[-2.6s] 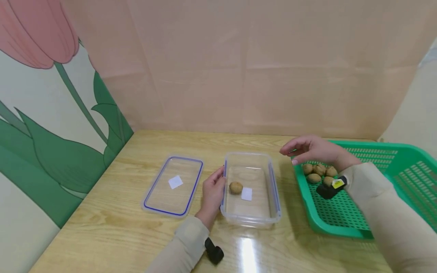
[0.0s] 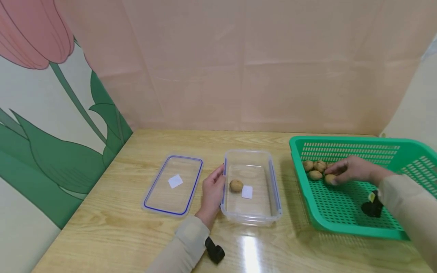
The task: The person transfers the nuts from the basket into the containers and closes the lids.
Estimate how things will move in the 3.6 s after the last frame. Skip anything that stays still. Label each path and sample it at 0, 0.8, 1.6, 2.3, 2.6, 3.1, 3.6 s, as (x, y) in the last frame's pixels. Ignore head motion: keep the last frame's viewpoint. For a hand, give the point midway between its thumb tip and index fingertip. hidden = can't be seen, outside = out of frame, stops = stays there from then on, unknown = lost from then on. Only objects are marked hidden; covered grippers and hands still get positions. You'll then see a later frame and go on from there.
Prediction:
brown walnut: (330, 180) (332, 166) (310, 154) (277, 150) (271, 147) (251, 151) (238, 155)
right hand: (338, 178) (341, 163) (318, 152) (286, 148) (279, 146) (259, 149) (246, 153)

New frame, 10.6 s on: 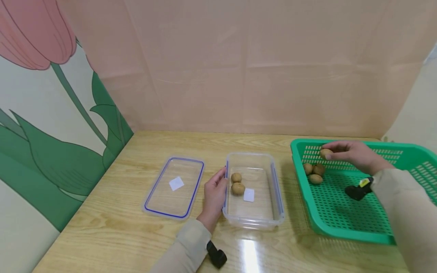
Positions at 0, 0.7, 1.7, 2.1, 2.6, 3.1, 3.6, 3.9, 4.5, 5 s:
brown walnut: (326, 154) (315, 143) (281, 139) (268, 143) (250, 153) (239, 163) (235, 173) (234, 177) (238, 183) (238, 183)
right hand: (333, 152) (322, 143) (289, 136) (274, 141) (256, 151) (244, 162) (240, 172) (240, 176) (241, 169) (257, 150)

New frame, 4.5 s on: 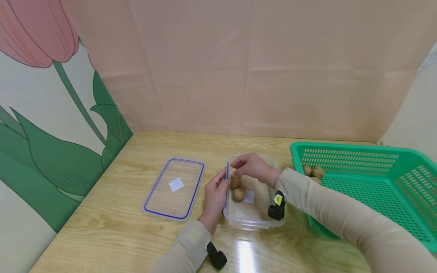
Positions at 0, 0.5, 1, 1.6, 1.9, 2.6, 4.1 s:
right hand: (241, 171) (258, 152) (285, 151) (313, 155) (319, 164) (318, 177) (316, 175)

